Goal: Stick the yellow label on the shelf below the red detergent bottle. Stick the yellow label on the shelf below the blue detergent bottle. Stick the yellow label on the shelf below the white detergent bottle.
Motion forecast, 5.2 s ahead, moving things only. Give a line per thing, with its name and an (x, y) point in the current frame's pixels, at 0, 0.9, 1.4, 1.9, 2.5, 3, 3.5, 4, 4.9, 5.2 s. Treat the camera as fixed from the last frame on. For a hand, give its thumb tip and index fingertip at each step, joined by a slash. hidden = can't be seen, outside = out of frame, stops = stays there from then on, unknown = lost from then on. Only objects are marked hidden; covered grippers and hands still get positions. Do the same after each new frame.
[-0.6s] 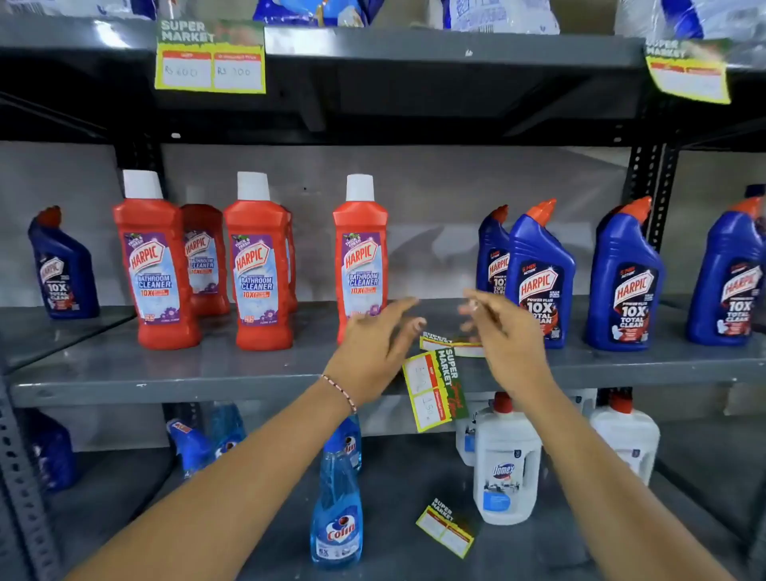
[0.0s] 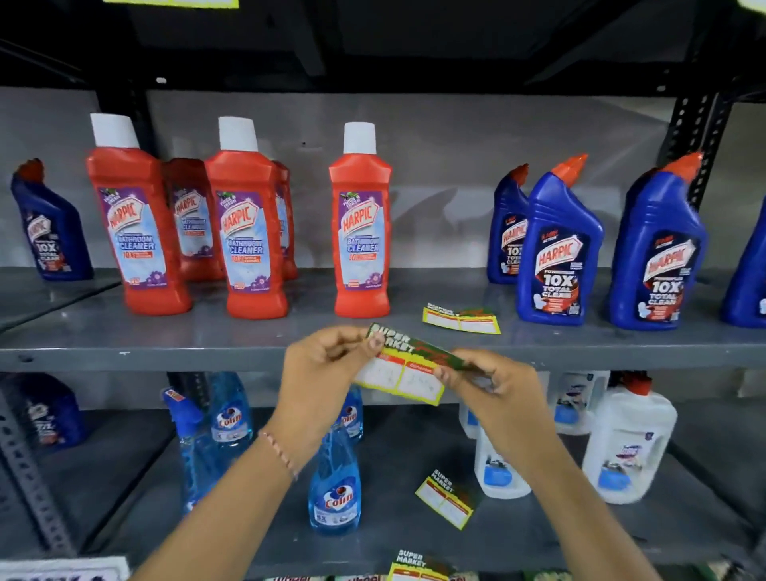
yellow supermarket price label: (405, 365) (213, 382) (219, 388) stops
yellow supermarket price label: (461, 319) (461, 319) (461, 319) (458, 319) (458, 301) (639, 368) (650, 380) (658, 382) stops
yellow supermarket price label: (445, 498) (445, 498) (445, 498) (445, 498) (445, 498) (445, 498) (445, 498) (446, 501) (448, 506) (533, 568)
left hand: (378, 343)/(380, 338) (191, 357)/(184, 368) (155, 373)/(152, 407) (410, 300)/(415, 290) (433, 298)/(436, 289) (644, 348)/(638, 362) (659, 357)/(646, 372) (600, 389)/(580, 411) (442, 491)/(439, 483) (526, 553)/(523, 553)
right hand: (438, 374)/(435, 353) (232, 369)/(227, 355) (318, 385)/(290, 345) (469, 318)/(474, 294) (502, 328)/(489, 300) (690, 345)/(722, 326) (701, 358)/(716, 353) (716, 404)/(730, 411) (468, 513)/(475, 492) (551, 553)/(553, 543)

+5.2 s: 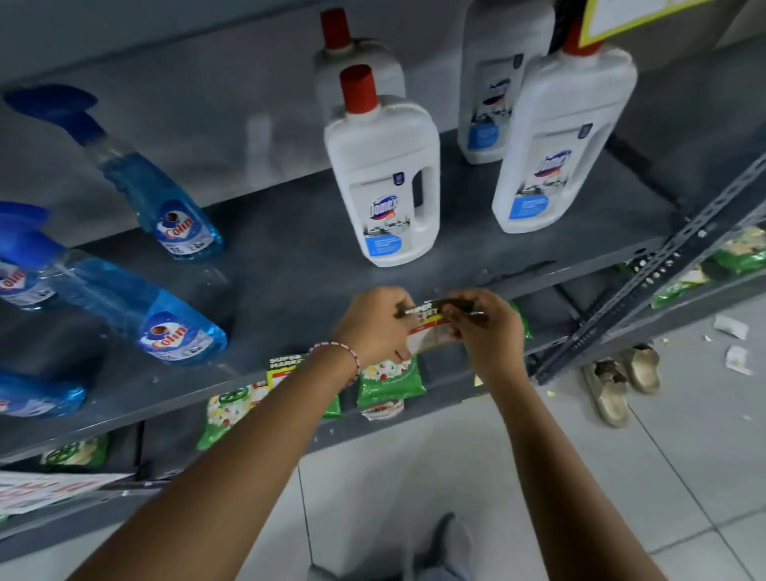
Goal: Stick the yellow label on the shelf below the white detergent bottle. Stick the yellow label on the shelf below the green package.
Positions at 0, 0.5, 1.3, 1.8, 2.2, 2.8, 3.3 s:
yellow supermarket price label: (433, 323) (493, 321) (490, 313) (498, 312) stops
yellow supermarket price label: (287, 369) (287, 369) (287, 369) (316, 370) (264, 397) (141, 440) (137, 442)
left hand: (416, 321)/(412, 322) (480, 312)/(467, 334) (473, 300)/(459, 331) (298, 362)/(299, 358) (235, 421)/(245, 410) (98, 438)/(98, 434) (78, 441)/(55, 454)
right hand: (447, 310)/(448, 302) (504, 310)/(509, 302) (521, 293)/(540, 302) (356, 355)/(354, 336) (267, 406)/(267, 396) (136, 430)/(147, 425) (145, 419)/(157, 420)

